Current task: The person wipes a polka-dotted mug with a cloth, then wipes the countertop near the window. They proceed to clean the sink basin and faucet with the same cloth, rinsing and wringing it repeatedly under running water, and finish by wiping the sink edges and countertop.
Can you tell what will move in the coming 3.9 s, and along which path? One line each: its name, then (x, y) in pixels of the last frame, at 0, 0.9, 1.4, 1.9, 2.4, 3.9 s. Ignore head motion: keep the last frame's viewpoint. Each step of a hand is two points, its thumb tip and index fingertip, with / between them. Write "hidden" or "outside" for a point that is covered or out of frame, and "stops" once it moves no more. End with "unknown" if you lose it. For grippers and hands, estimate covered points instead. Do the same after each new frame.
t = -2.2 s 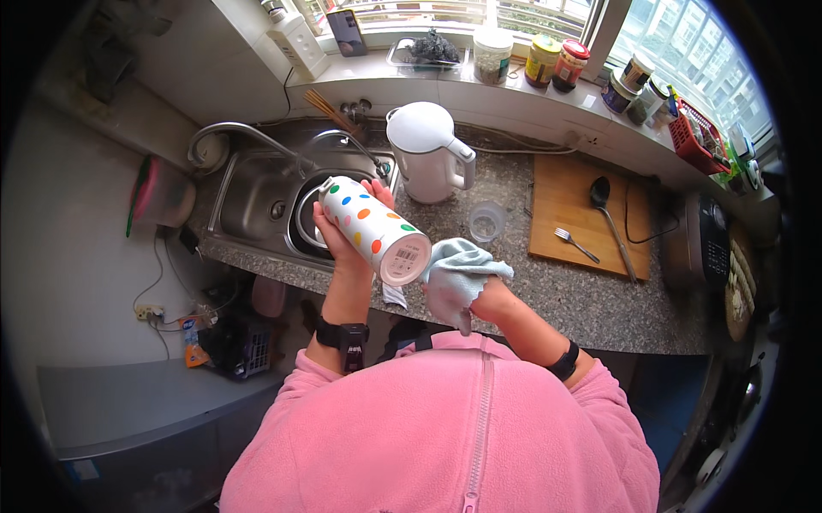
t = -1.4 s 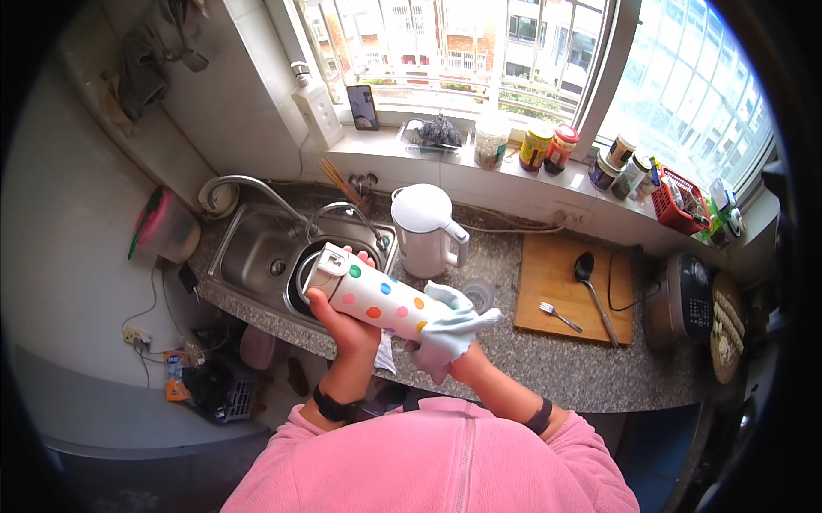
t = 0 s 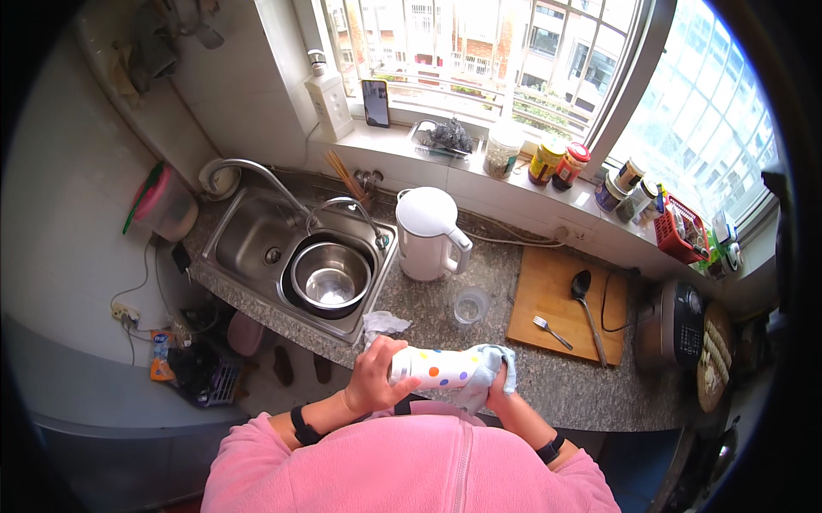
white polka-dotted travel mug: (443, 369) (448, 370) (436, 358) (436, 354) (437, 362) (471, 230)
light blue cloth: (491, 374) (510, 366) (507, 355) (502, 350) (491, 355) (465, 243)
left hand: (418, 379)/(403, 345) (409, 377)/(404, 339) (391, 334)/(401, 328) (394, 322)/(400, 320) (413, 368)/(408, 324) (327, 377)/(314, 350)
right hand: (486, 351)/(467, 353) (505, 336)/(498, 358) (505, 345)/(486, 323) (491, 343)/(482, 330) (502, 329)/(482, 330) (465, 234)/(481, 217)

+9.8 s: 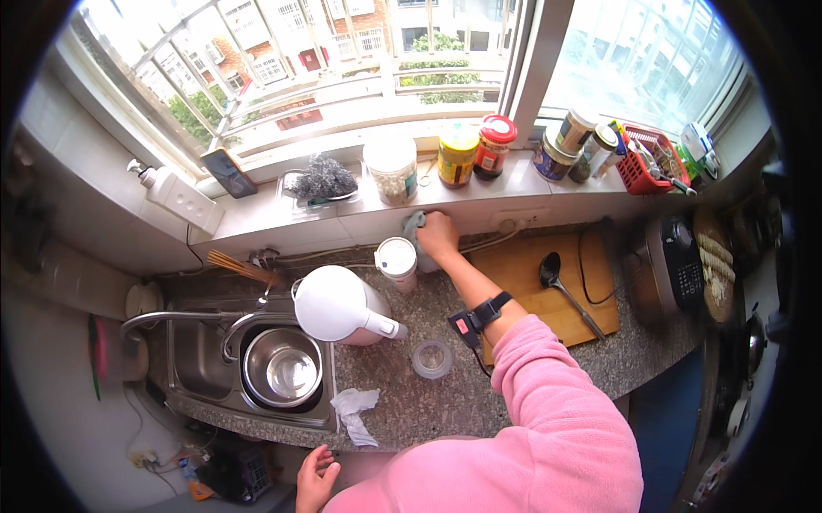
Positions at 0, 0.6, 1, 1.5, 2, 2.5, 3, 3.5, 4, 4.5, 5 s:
light blue cloth: (414, 230) (416, 234) (417, 233) (418, 234) (416, 232) (418, 231) (416, 226) (457, 256) (459, 227) (559, 206) (495, 213)
left hand: (334, 465)/(322, 446) (342, 469)/(331, 448) (344, 465)/(331, 445) (346, 467)/(332, 447) (352, 467)/(338, 447) (352, 470)/(336, 449) (351, 473)/(336, 453) (345, 464)/(332, 444) (340, 458)/(329, 437) stops
right hand: (424, 229)/(425, 227) (424, 227)/(426, 227) (424, 226)/(426, 226) (426, 228)/(425, 227) (423, 229)/(424, 228) (421, 226)/(421, 225) (423, 224)/(425, 223) (472, 239)/(470, 235) (473, 208)/(469, 210) (581, 200)/(593, 203) (488, 212)/(495, 207)

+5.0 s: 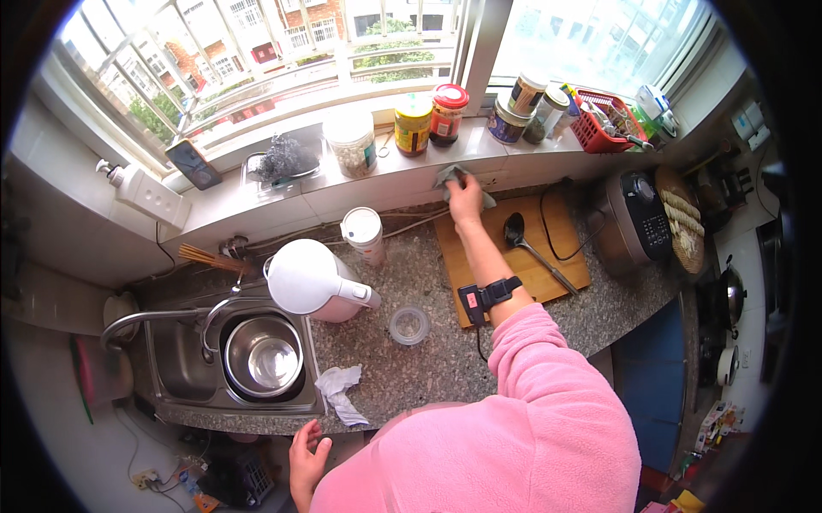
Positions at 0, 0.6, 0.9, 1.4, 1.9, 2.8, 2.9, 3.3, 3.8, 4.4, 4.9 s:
light blue cloth: (455, 181) (432, 212) (410, 229) (412, 228) (394, 217) (416, 215) (411, 213) (401, 218) (415, 213) (504, 162) (432, 199)
right hand: (448, 179)/(454, 175) (431, 204)/(443, 193) (413, 216)/(430, 201) (425, 208)/(444, 195) (414, 199)/(418, 195) (417, 197)/(418, 196) (411, 196)/(413, 195) (399, 198)/(403, 198) (432, 187)/(433, 188) (488, 165)/(494, 156) (449, 186)/(451, 160)

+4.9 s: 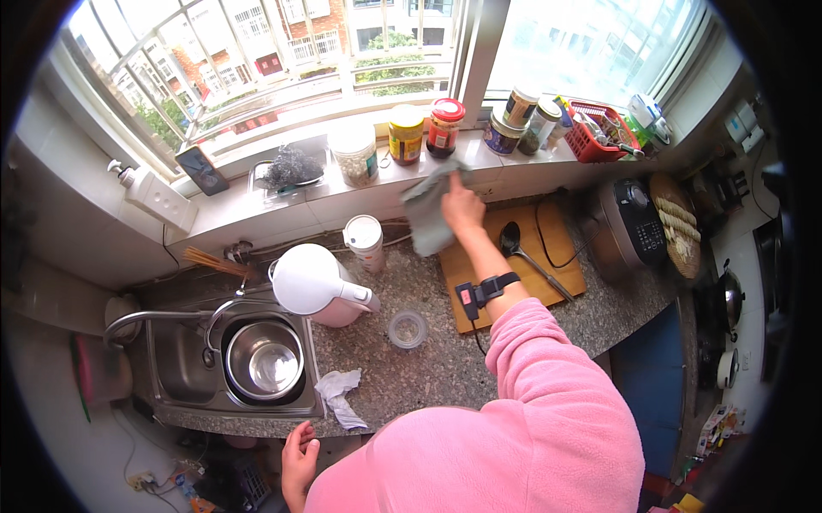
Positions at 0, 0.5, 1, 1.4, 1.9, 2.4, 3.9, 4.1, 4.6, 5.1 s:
light blue cloth: (430, 209) (401, 210) (424, 234) (443, 341) (373, 410) (330, 434) (216, 450) (220, 443) (173, 429) (175, 402)
left hand: (317, 443)/(309, 424) (322, 451)/(314, 431) (339, 455)/(330, 434) (386, 407)/(371, 375) (326, 417)/(346, 401) (319, 446)/(309, 427) (213, 451)/(220, 442) (210, 445)/(214, 436) (168, 430)/(165, 424) (183, 413)/(178, 400)
right hand: (446, 196)/(449, 171) (410, 200)/(407, 174) (434, 215)/(412, 193) (447, 325)/(405, 305) (406, 403)/(383, 383) (361, 433)/(338, 416) (224, 469)/(215, 454) (226, 448)/(218, 434) (250, 419)/(247, 407) (229, 423)/(233, 411)

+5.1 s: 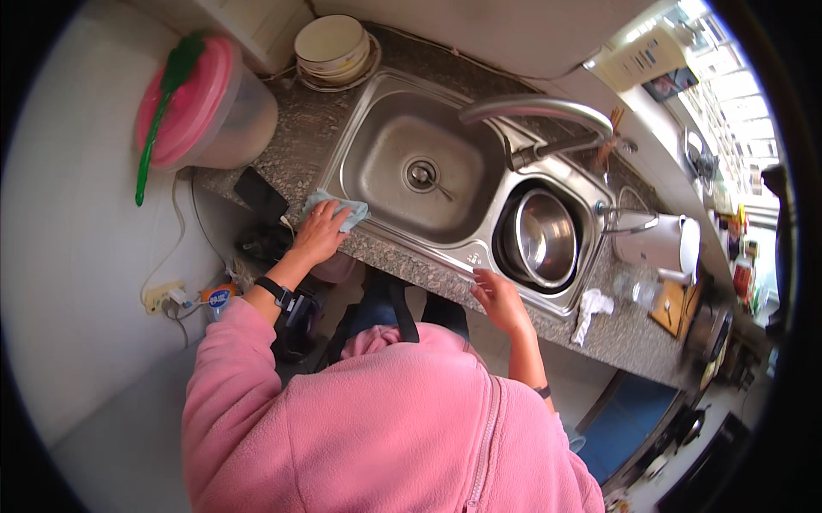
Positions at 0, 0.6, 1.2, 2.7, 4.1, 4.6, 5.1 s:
light blue cloth: (338, 210) (418, 241) (447, 245) (431, 134) (436, 130) (372, 187) (447, 143)
left hand: (344, 231)/(345, 209) (418, 256)/(432, 246) (391, 213)/(389, 198) (335, 177)/(322, 154) stops
right hand: (474, 289)/(477, 274) (472, 303)/(479, 288) (450, 247)/(445, 243) (435, 136)/(445, 135) (425, 137)/(432, 130) (382, 203)/(372, 199) (446, 157)/(444, 155)

